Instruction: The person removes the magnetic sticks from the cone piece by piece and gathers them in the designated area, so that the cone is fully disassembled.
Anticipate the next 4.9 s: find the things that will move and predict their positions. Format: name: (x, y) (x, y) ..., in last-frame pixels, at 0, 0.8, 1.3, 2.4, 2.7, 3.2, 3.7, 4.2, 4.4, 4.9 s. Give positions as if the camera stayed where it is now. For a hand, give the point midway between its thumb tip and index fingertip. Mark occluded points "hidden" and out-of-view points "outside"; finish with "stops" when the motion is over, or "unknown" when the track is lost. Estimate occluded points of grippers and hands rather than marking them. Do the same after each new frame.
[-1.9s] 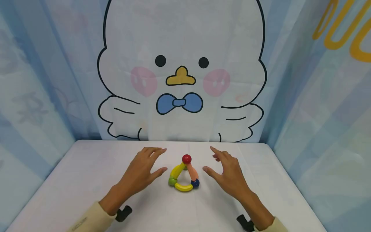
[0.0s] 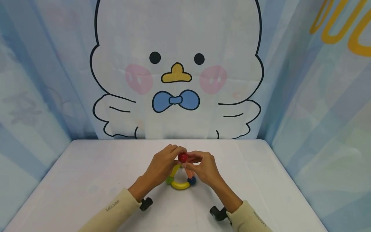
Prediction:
red magnetic ball: (183, 157) (179, 155) (176, 154) (141, 155) (133, 156) (131, 159) stops
left hand: (185, 158) (182, 155) (179, 153) (143, 155) (135, 156) (134, 159) (134, 159) (134, 159) (137, 155) (168, 161)

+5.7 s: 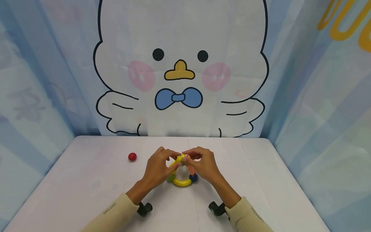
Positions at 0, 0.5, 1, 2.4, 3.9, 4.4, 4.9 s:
straight yellow magnetic stick: (175, 166) (172, 166) (165, 168) (157, 178) hidden (157, 178) (157, 178)
straight yellow magnetic stick: (183, 157) (183, 157) (183, 157) (184, 157) (184, 164) (185, 172) (185, 172)
left hand: (182, 159) (176, 160) (166, 164) (154, 177) (185, 164) (186, 176) (186, 178)
right hand: (184, 155) (184, 155) (185, 155) (185, 155) (190, 157) (191, 159) (197, 162)

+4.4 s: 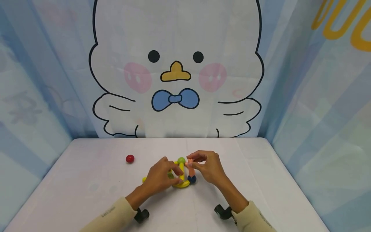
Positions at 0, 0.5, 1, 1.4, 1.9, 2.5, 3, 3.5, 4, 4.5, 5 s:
straight pink magnetic stick: (191, 168) (194, 170) (203, 170) (207, 174) (207, 179) stops
left hand: (183, 177) (184, 179) (184, 179) (184, 179) (184, 179) (184, 179) (179, 176) (166, 176) (163, 177) stops
right hand: (188, 160) (194, 163) (207, 166) (213, 172) (213, 179) (213, 180) (209, 175) (193, 172) (178, 173) (170, 176) (169, 178)

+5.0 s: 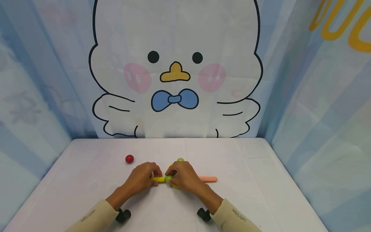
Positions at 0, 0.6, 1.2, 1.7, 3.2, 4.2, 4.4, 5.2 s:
straight yellow magnetic stick: (155, 180) (146, 178) (130, 176) (119, 176) (114, 178) stops
straight yellow magnetic stick: (181, 174) (181, 174) (181, 174) (181, 174) (181, 174) (182, 176) (180, 174) (171, 169)
left hand: (161, 180) (153, 180) (137, 178) (126, 178) (156, 174) (185, 179) (182, 178) (169, 171)
right hand: (168, 178) (169, 178) (169, 179) (169, 178) (180, 160) stops

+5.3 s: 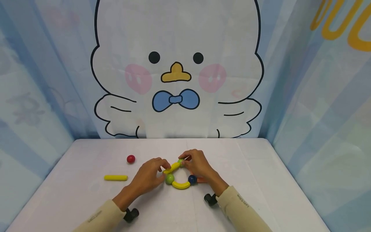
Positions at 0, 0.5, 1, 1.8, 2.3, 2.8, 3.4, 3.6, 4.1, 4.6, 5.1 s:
straight yellow magnetic stick: (172, 169) (170, 168) (169, 168) (152, 175) (138, 180) (125, 185) (112, 189) (110, 190) stops
left hand: (170, 172) (169, 170) (166, 170) (151, 174) (137, 181) (123, 185) (110, 188) (108, 188) (109, 189) (126, 183) (149, 177)
right hand: (181, 160) (181, 160) (181, 160) (181, 160) (181, 160) (181, 160) (181, 160) (181, 161) (182, 161) (183, 158) (189, 162)

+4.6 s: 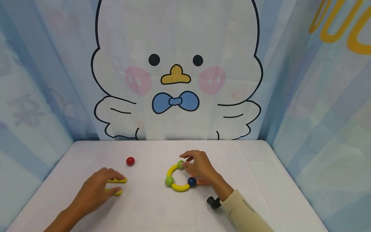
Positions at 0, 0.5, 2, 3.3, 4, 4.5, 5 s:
straight pink magnetic stick: (206, 183) (206, 183) (207, 183) (214, 183) (232, 183) (236, 184) (237, 185)
left hand: (125, 185) (148, 179) (192, 180) (194, 181) (194, 181) (194, 181) (191, 178)
right hand: (182, 160) (189, 164) (205, 181) (209, 181) (228, 182) (233, 183) (227, 180)

